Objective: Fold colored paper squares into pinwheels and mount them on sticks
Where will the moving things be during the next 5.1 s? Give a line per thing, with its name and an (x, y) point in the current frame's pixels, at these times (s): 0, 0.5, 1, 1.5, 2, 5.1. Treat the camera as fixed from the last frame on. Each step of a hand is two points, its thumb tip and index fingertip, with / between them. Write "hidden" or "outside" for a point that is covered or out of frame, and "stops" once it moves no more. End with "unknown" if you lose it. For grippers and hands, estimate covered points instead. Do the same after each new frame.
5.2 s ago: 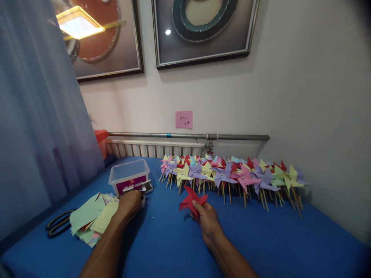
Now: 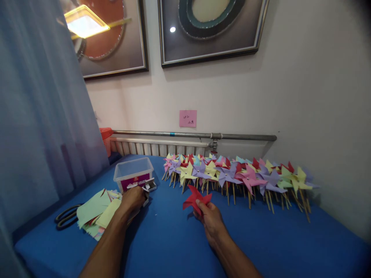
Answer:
left hand: (142, 197)/(144, 200) (142, 190)/(142, 195) (142, 192)/(139, 197) (162, 198)/(160, 201) (168, 205)/(169, 211) (197, 202)/(193, 203)

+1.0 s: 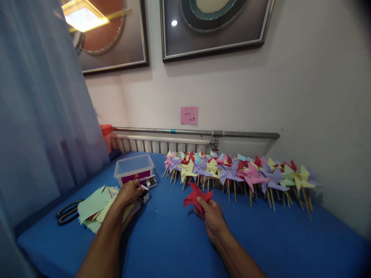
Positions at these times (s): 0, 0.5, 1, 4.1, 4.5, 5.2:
left hand: (143, 188)/(140, 193) (163, 195)/(160, 198) (169, 202)/(169, 208) (198, 199)/(194, 200) (197, 198)/(193, 199) (194, 197)/(191, 199)

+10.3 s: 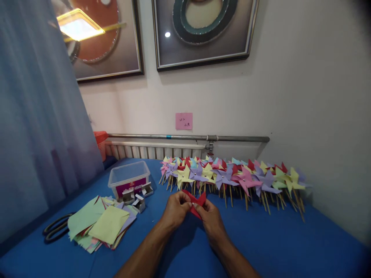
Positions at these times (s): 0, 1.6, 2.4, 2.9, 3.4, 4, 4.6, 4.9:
left hand: (192, 204)/(189, 203) (193, 206)/(191, 207) (159, 173)/(159, 175) unknown
right hand: (192, 202)/(192, 200) (192, 202)/(189, 205) (188, 203)/(188, 204) (188, 205)/(187, 206) (187, 204)/(188, 206) (189, 204)/(189, 203) stops

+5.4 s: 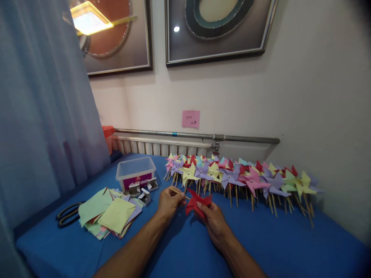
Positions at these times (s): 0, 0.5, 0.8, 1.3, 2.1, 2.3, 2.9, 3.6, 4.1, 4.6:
wooden stick: (180, 194) (181, 198) (186, 200) (187, 200) (188, 203) stops
left hand: (188, 193)/(181, 194) (187, 195)/(183, 196) (185, 199)/(184, 201) (184, 201)/(184, 207) (189, 204)/(185, 209) (188, 203)/(185, 209) (187, 204)/(184, 210) (189, 204)/(187, 210) stops

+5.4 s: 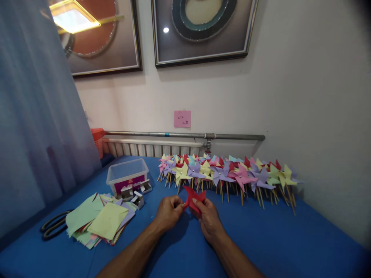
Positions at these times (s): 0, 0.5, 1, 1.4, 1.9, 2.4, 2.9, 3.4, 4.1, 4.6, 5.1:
red paper pinwheel: (194, 200) (188, 192) (179, 181) (182, 181) (180, 182) (180, 181) (180, 182) (179, 182) (184, 181) stops
wooden stick: (183, 205) (179, 202) (179, 200) (182, 200) (181, 200) (181, 199) (181, 198) (180, 199) (184, 196) stops
small metal pin: hidden (187, 191) (178, 180) (182, 180) (179, 181) (179, 182) (180, 182) (178, 182) (184, 180) stops
left hand: (184, 204)/(182, 210) (183, 205)/(178, 208) (182, 197)/(177, 200) (180, 194)/(178, 197) (180, 196)/(176, 200) (180, 194)/(176, 199) (171, 185)/(168, 191) (174, 188)/(172, 194) (186, 202)/(182, 205) stops
right hand: (192, 197)/(194, 197) (197, 192)/(197, 193) (176, 210)/(180, 216) (180, 208)/(183, 214) (179, 209)/(184, 215) (178, 210)/(183, 216) (178, 209)/(183, 215) (178, 210)/(183, 217) (181, 207)/(184, 214) stops

